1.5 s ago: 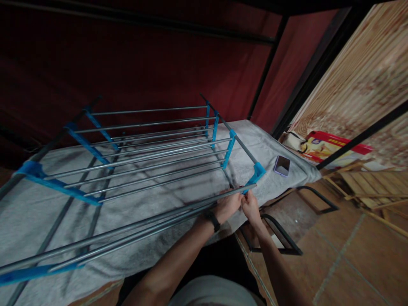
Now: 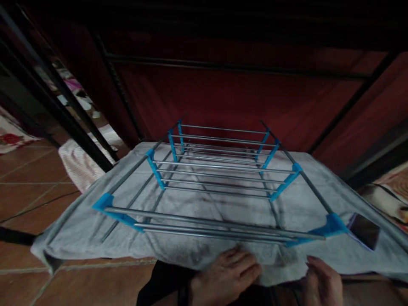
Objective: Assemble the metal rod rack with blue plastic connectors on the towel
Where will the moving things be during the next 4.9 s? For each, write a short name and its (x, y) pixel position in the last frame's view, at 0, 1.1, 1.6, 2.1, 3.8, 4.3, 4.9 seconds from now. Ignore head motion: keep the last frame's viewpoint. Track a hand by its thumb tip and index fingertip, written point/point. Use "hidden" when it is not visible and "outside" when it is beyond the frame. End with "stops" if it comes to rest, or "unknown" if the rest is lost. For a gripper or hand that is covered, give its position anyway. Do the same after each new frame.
metal rod rack with blue connectors: (218, 183) (215, 176) (215, 175) (216, 174) (219, 179) (215, 180) (219, 178)

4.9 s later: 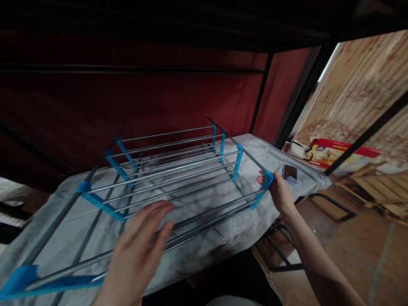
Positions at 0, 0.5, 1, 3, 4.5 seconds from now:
metal rod rack with blue connectors: (178, 183) (181, 180) (182, 181) (175, 190) (172, 190)
metal rod: (182, 224) (187, 220) (187, 218) (189, 224) (192, 219)
left hand: (165, 229)/(174, 205) (225, 208)/(231, 199) (226, 203)/(231, 196) (204, 230)/(205, 211) outside/(47, 271)

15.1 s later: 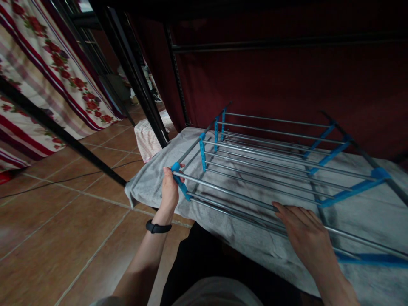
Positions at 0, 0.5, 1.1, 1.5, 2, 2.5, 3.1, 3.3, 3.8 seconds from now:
metal rod: (270, 207) (272, 208) (270, 209) (270, 210) (270, 211) (270, 210) (269, 211) (266, 212) (257, 201)
right hand: (279, 217)/(273, 206) (282, 220)/(275, 206) (280, 221)/(273, 208) (280, 221)/(274, 208) (281, 221)/(273, 208) (278, 220)/(272, 209) (276, 222)/(271, 210) (275, 222)/(270, 211) (268, 208)/(265, 203)

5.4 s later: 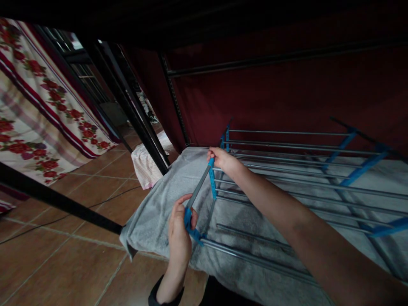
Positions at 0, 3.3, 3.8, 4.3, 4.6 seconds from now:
left hand: (181, 205)/(191, 198) (201, 221)/(205, 224) (193, 227)/(201, 228) (209, 238)/(204, 235) (207, 235)/(203, 235)

